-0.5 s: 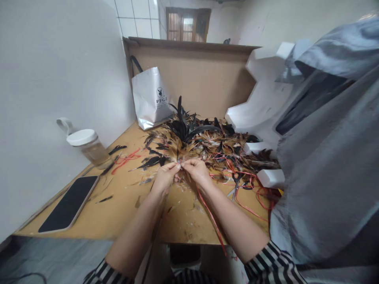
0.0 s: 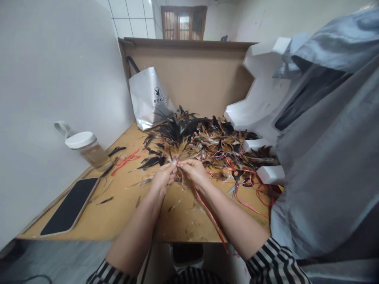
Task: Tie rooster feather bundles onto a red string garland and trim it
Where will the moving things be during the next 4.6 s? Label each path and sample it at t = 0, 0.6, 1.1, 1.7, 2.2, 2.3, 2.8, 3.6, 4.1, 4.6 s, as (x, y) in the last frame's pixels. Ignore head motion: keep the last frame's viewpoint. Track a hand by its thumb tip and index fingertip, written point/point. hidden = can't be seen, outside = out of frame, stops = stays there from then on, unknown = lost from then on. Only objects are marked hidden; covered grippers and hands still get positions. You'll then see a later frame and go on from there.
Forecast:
small brown feather bundle: hidden hidden (213, 155) (210, 160) (172, 157) stops
right hand: (179, 165)/(178, 167) (183, 164)/(183, 170) (220, 161)/(220, 163) (215, 165)/(219, 168) (174, 160)/(181, 165) (175, 160)/(181, 165) (176, 163)/(179, 164) stops

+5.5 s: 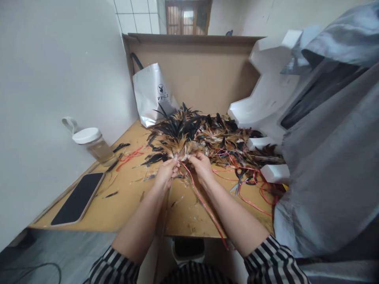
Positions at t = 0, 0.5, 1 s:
right hand: (187, 155)/(191, 160) (241, 152)/(240, 151) (232, 164)/(230, 164)

